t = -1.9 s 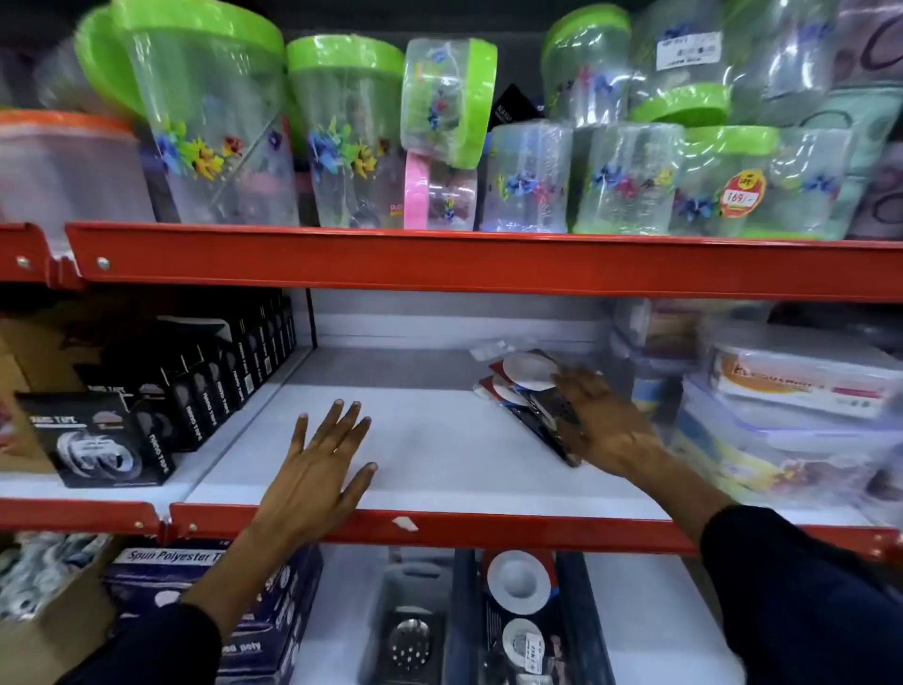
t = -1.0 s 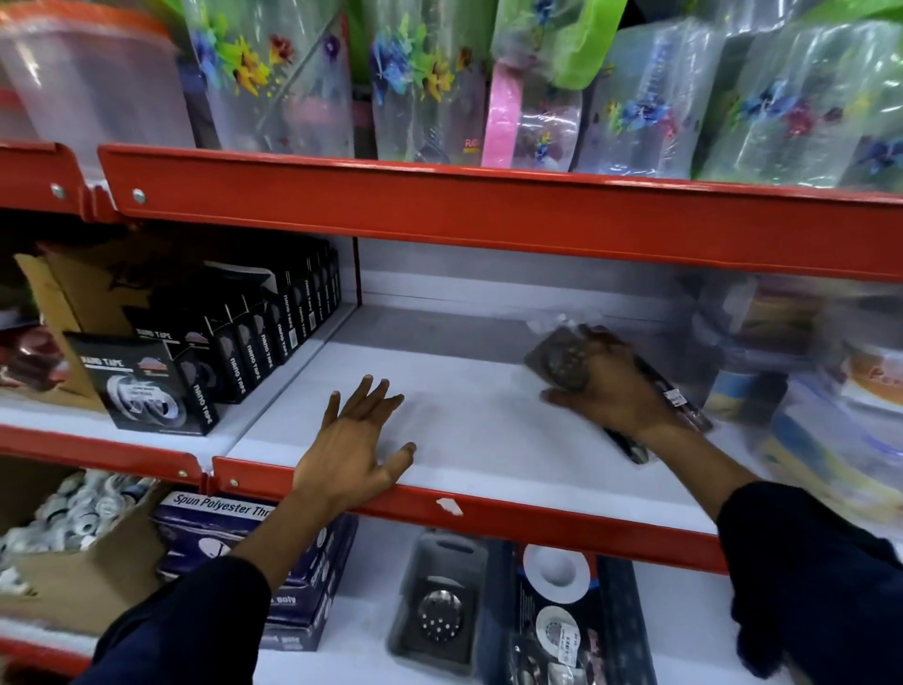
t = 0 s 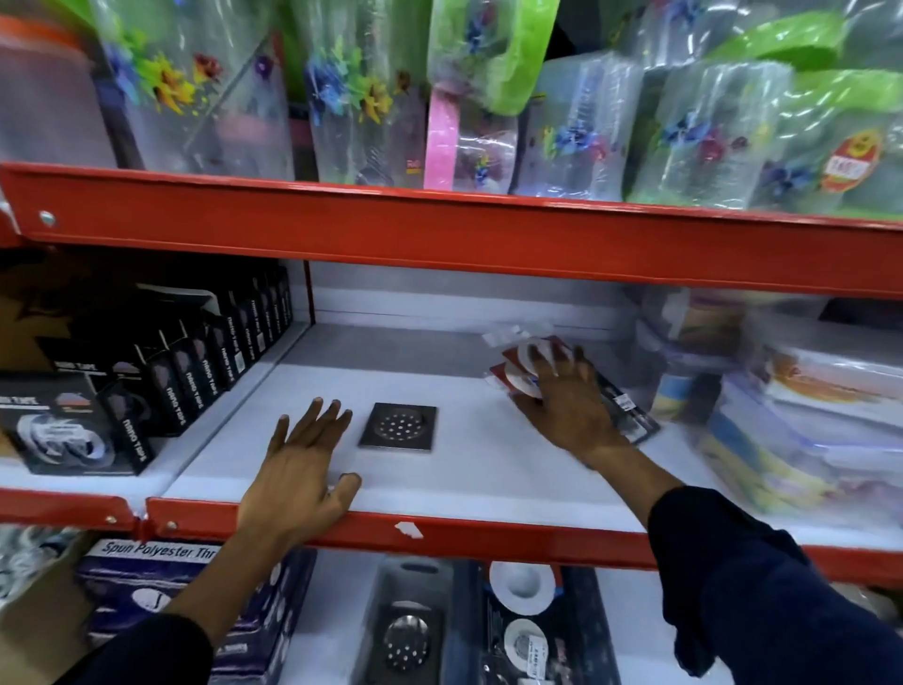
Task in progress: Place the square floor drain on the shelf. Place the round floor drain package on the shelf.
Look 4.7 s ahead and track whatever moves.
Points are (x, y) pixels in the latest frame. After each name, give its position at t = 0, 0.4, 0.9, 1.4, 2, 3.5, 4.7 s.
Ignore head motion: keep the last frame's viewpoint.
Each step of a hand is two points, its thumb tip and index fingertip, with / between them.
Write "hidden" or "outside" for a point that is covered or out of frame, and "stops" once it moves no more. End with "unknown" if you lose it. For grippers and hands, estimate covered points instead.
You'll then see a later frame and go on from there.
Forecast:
square steel floor drain: (578, 404) (571, 402) (392, 414) (364, 422) (378, 421) (378, 424) (363, 422)
right hand: (513, 391)/(532, 347) (558, 411)/(583, 381) (387, 447)/(388, 385) (359, 455)/(358, 394) (517, 384)/(547, 349) (372, 454)/(390, 413) (537, 404)/(580, 359)

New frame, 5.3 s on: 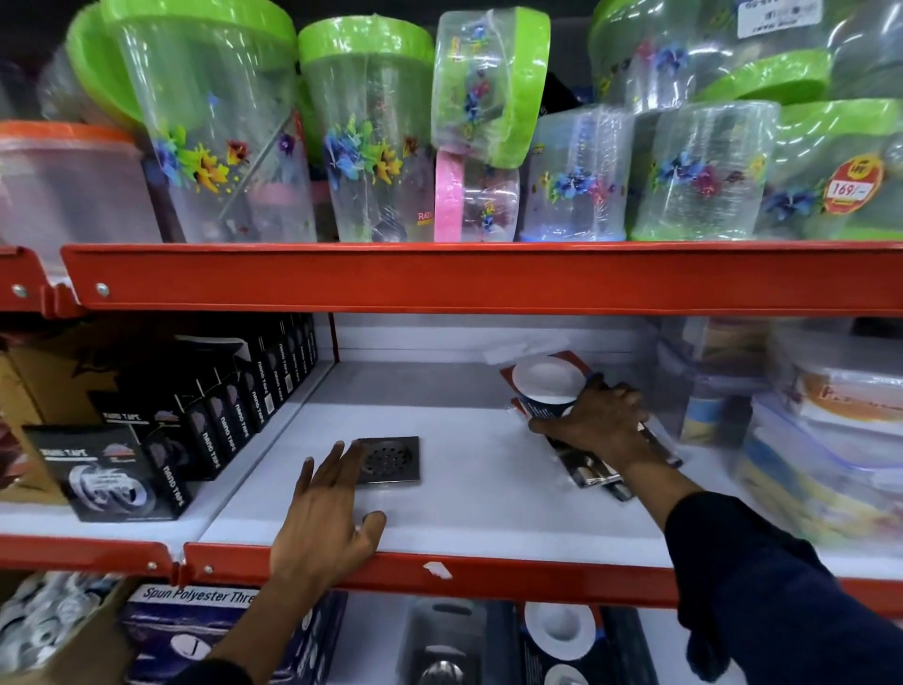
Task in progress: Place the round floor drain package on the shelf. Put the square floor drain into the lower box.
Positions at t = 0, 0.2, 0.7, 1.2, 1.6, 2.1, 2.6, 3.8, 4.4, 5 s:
square steel floor drain: (388, 459) (388, 459) (388, 459) (388, 459) (388, 459) (388, 459) (388, 459) (381, 461) (394, 482) outside
round white floor drain package: (571, 419) (534, 447) (516, 466) (516, 466) (516, 466) (516, 466) (516, 466) hidden hidden hidden
round white floor drain package: (632, 452) (632, 452) (594, 439) (586, 433) (619, 395) (509, 448) (514, 451) (545, 452) stops
left hand: (374, 511)/(360, 441) (374, 511)/(360, 440) (375, 513)/(362, 442) (374, 513)/(365, 442) (376, 514)/(366, 445) (376, 516)/(368, 444) (375, 515)/(367, 444) (316, 518)/(313, 467) (322, 518)/(313, 471) (320, 520)/(314, 475)
right hand: (527, 427)/(599, 387) (491, 453)/(576, 413) (581, 411)/(628, 405) (621, 412)/(634, 420) (666, 382)/(681, 380) (550, 431)/(569, 438) (464, 463)/(502, 405) (382, 484)/(396, 425) (384, 536)/(411, 432) outside/(422, 636)

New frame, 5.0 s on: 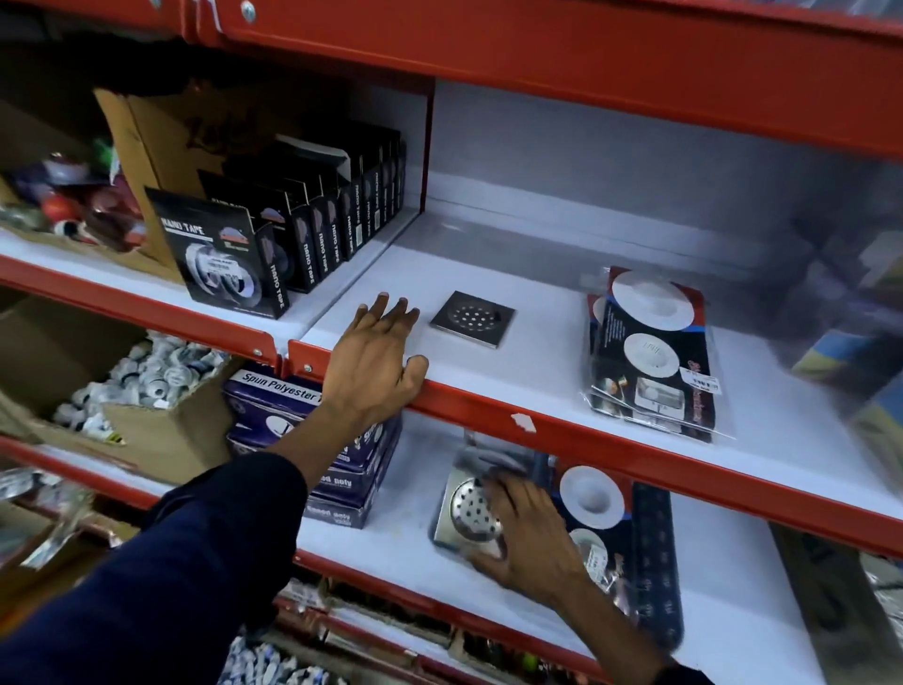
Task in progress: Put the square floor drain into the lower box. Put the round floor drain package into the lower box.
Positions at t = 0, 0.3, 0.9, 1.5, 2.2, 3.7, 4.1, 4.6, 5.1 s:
square steel floor drain: (473, 318) (473, 318) (473, 318) (468, 314) (481, 529) stops
round white floor drain package: (650, 345) (650, 345) (650, 345) (650, 345) (650, 345) (657, 349) (660, 348) (680, 462) (604, 640)
left hand: (416, 350)/(408, 310) (415, 353)/(407, 313) (417, 353)/(408, 314) (415, 352)/(406, 311) (417, 353)/(409, 313) (597, 373)/(594, 353) (606, 368)/(587, 335) (604, 533)/(590, 503) outside/(530, 669)
right hand: (459, 547)/(482, 473) (458, 530)/(474, 492) (476, 430)/(469, 416) (458, 335)/(490, 284) (473, 583)/(467, 484) (713, 373)/(730, 368) (718, 394)/(730, 377) (762, 560)/(753, 515) outside

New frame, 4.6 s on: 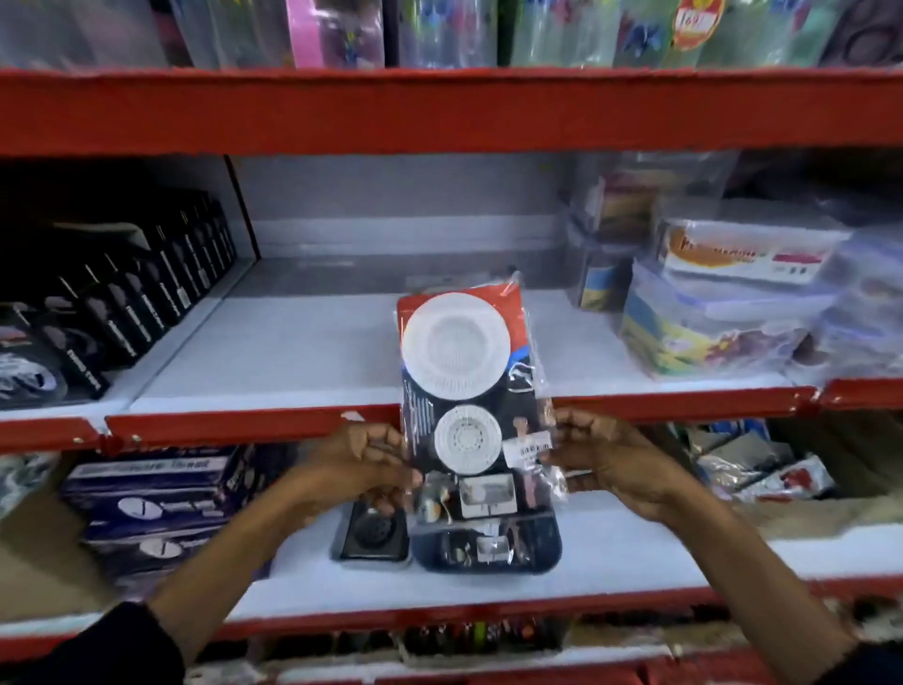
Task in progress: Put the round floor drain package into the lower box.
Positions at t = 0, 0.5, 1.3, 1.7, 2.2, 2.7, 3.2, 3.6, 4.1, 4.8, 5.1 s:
round white floor drain package: (480, 280) (480, 280) (480, 280) (480, 280) (453, 332) (489, 405) (496, 552) (487, 500) stops
round white floor drain package: (467, 405) (483, 578) (477, 496) (474, 489) (474, 489) (474, 489) hidden hidden hidden hidden hidden
small grey plastic box: (372, 525) (372, 525) (372, 525) (372, 525) (372, 525) (372, 525) (372, 525) (372, 525) (372, 525) (383, 509) (381, 510)
left hand: (417, 483)/(409, 464) (429, 661)/(424, 631) (450, 522)/(448, 497) (432, 380)/(444, 376) (418, 357)/(401, 345) (438, 487)/(439, 452) (449, 616)/(445, 586) (443, 542)/(438, 519) (457, 513)/(452, 487) (365, 522)/(386, 501) (355, 556)/(362, 553)
right hand: (538, 458)/(530, 427) (555, 647)/(547, 622) (536, 499)/(520, 482) (519, 370)/(504, 361) (500, 352)/(501, 346) (546, 474)/(538, 446) (549, 627)/(535, 598) (528, 550)/(532, 524) (500, 548)/(491, 504) (419, 547)/(407, 516) (389, 567)/(378, 551)

